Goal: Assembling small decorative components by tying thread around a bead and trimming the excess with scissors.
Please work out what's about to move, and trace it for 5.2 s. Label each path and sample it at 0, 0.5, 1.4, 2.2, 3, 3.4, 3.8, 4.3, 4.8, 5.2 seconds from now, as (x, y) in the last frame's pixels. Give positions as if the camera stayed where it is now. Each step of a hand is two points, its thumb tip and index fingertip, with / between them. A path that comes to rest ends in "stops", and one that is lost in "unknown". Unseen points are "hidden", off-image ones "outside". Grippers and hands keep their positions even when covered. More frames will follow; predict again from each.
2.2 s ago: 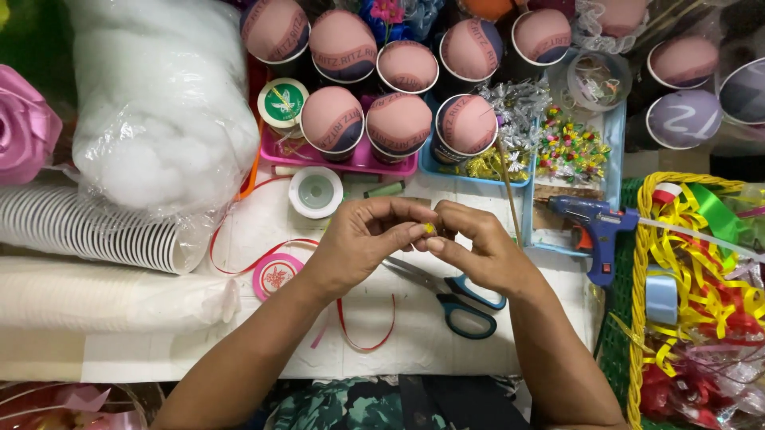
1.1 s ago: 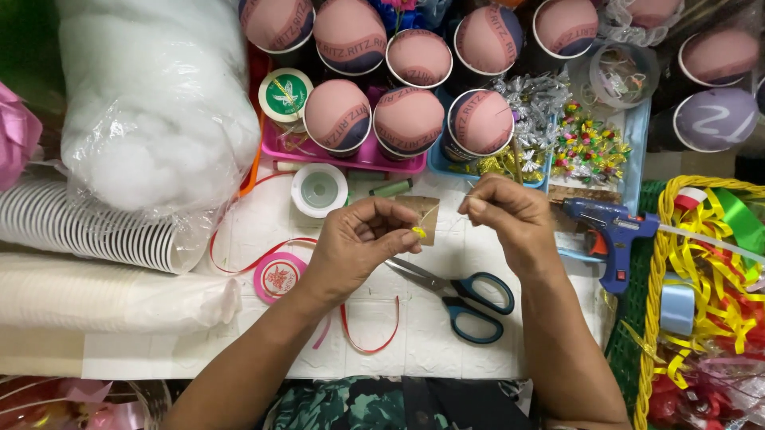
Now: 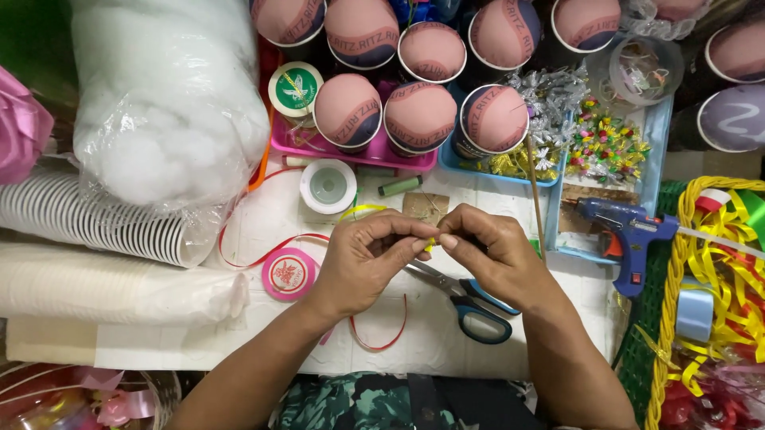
small yellow ribbon ornament: (430, 244) (437, 243) (437, 233) (437, 225) (409, 272) (398, 262) (407, 235) (448, 220) stops
needle with thin thread: (440, 236) (447, 229) (446, 230) hidden hidden hidden (457, 219) (481, 240) (460, 229) (456, 222)
left hand: (425, 241)/(432, 228) (431, 241)/(440, 230) (436, 228)/(444, 219) (434, 221)/(443, 212) (407, 266)/(414, 255) (396, 256)/(404, 245) (406, 230)/(413, 219) (445, 215)/(456, 205) (439, 208)/(451, 200) (439, 211)/(451, 205)
right hand: (443, 237)/(435, 243) (459, 230)/(451, 241) (456, 227)/(449, 238) (471, 219)/(456, 219) (438, 216)/(444, 218) (425, 209)/(431, 200) (463, 210)/(462, 210) (490, 233)/(485, 225) (469, 227)/(466, 229) (462, 225)/(458, 228)

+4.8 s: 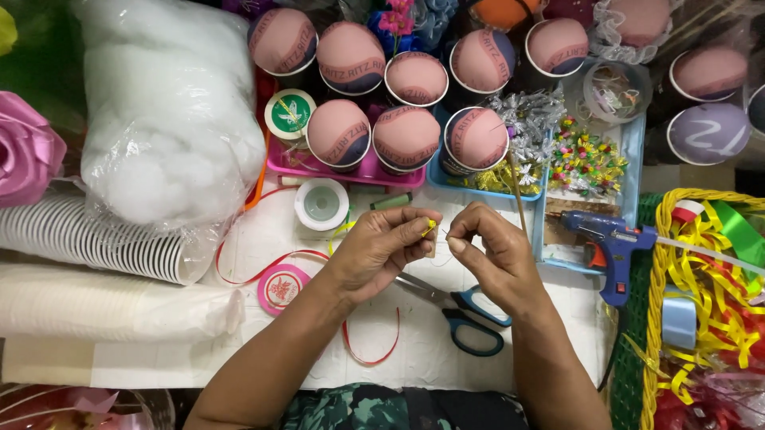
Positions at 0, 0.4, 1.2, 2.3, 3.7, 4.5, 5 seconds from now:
left hand: (425, 221)/(437, 214) (426, 223)/(438, 218) (424, 228)/(435, 216) (434, 235)/(438, 221) (424, 236)/(428, 223) stops
right hand: (454, 238)/(451, 240) (447, 236)/(443, 240) (455, 233)/(450, 239) (457, 227)/(439, 221) (463, 240)/(452, 237) (449, 235)/(438, 236) (452, 236)/(439, 237)

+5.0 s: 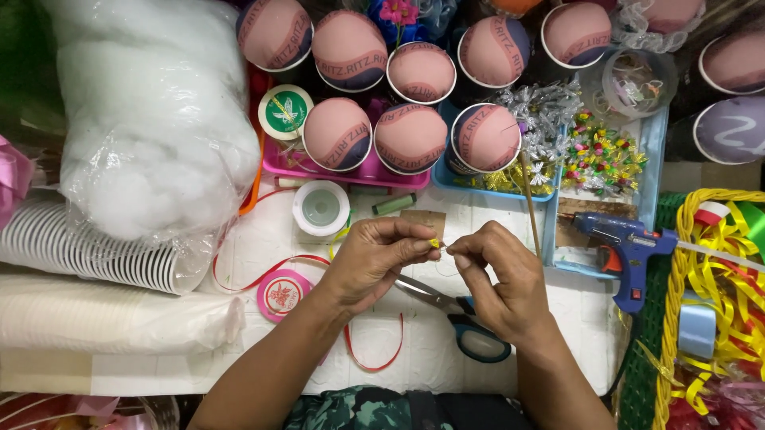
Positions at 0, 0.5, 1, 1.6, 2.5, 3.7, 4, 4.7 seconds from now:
left hand: (430, 243)/(434, 231) (434, 245)/(437, 235) (431, 243)/(434, 233) (429, 241)/(434, 232) (430, 243)/(435, 233) (434, 245)/(437, 234) (435, 248)/(437, 236) (431, 242)/(425, 203)
right hand: (460, 250)/(446, 251) (460, 251)/(444, 251) (462, 253)/(444, 253) (459, 254)/(441, 254) (455, 254)/(440, 254) (451, 249)/(449, 255) (451, 248)/(448, 251) (451, 245)/(459, 221)

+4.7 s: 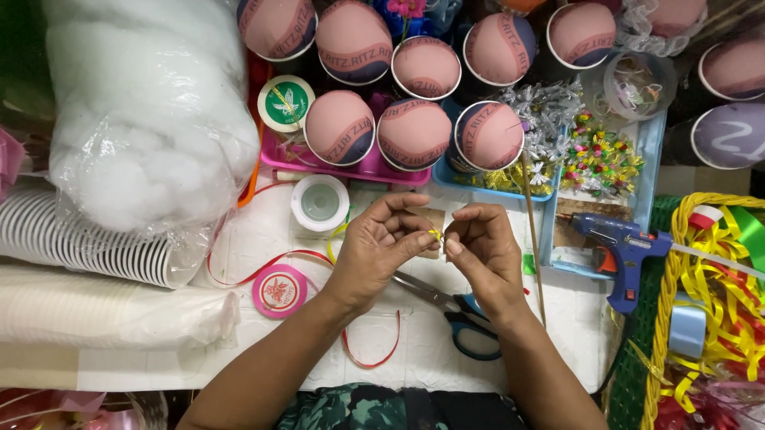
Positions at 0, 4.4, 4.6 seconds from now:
needle with thin thread: (443, 239) hidden (521, 247)
left hand: (433, 238)/(427, 199) (428, 238)/(429, 227) (430, 248)/(433, 237)
right hand: (452, 242)/(460, 218) (745, 254)/(724, 250) (542, 250)/(533, 236)

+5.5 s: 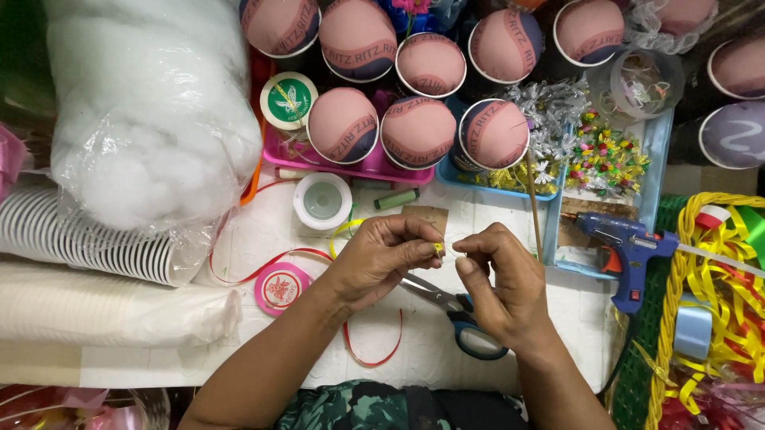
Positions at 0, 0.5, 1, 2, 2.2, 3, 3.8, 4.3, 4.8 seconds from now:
right hand: (465, 253)/(455, 248) (455, 260)/(466, 202) (455, 269)/(464, 247) (460, 253)/(447, 258) (460, 253)/(447, 258) (457, 251)/(447, 256) (458, 252)/(447, 259) (457, 252)/(445, 261) (448, 237)/(440, 238)

